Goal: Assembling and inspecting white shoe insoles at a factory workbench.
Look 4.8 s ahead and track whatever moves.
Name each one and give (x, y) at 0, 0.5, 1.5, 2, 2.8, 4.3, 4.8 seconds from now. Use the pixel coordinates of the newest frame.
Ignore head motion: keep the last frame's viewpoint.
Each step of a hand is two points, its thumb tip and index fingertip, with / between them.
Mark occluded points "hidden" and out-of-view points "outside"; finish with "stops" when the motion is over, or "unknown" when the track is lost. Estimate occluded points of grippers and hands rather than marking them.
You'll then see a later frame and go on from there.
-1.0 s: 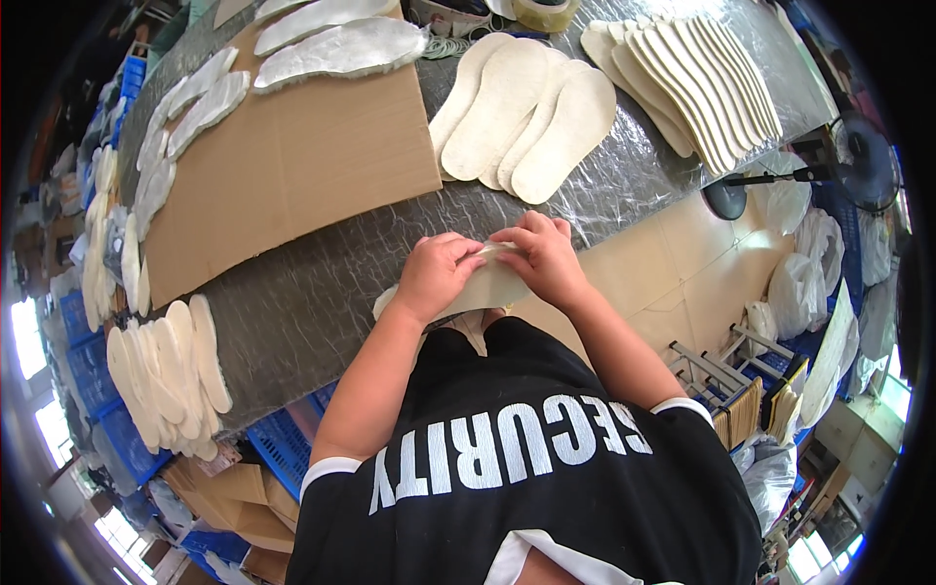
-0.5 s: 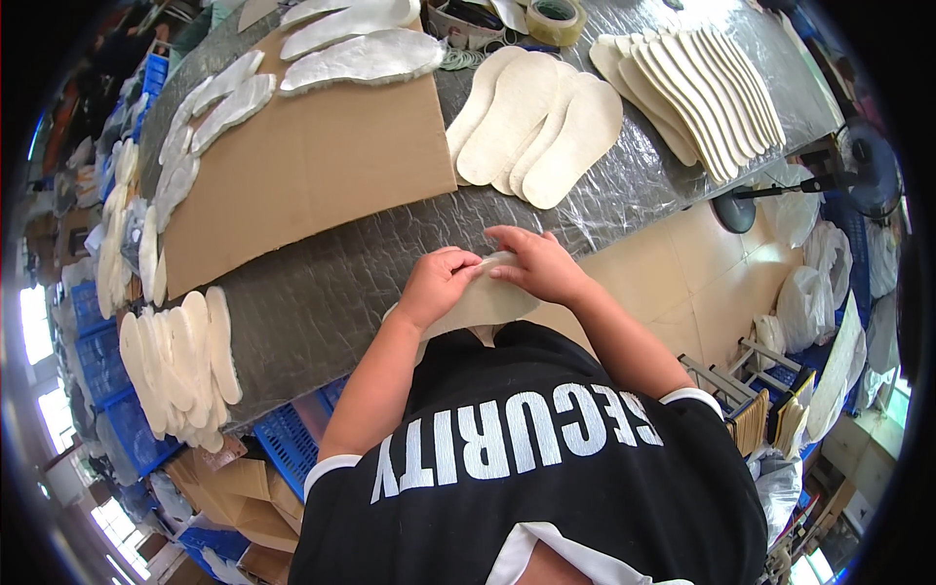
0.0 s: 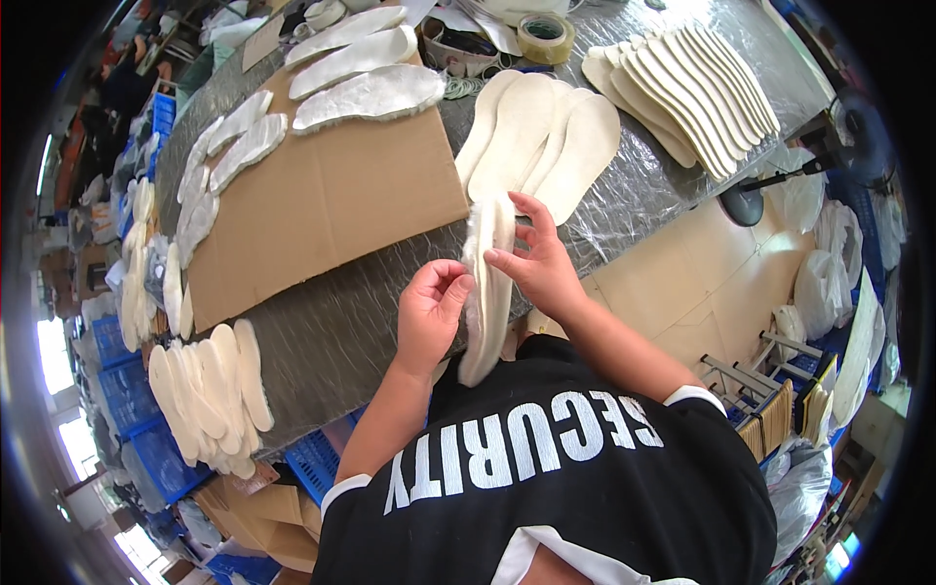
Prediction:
white fleece-lined insole: (487, 287) (543, 328) (549, 389) (554, 391) (492, 387) (145, 397) (190, 395)
left hand: (469, 279)/(465, 277) (477, 300)/(478, 288) (487, 395)/(498, 391) (489, 382)/(493, 393) (486, 391)/(484, 373) (159, 431)/(148, 405) (190, 421)/(190, 413)
right hand: (486, 253)/(508, 197) (480, 263)/(445, 279) (496, 358)/(510, 370) (497, 368)/(518, 367) (515, 397)/(523, 387) (340, 329)/(332, 329) (379, 341)/(380, 339)

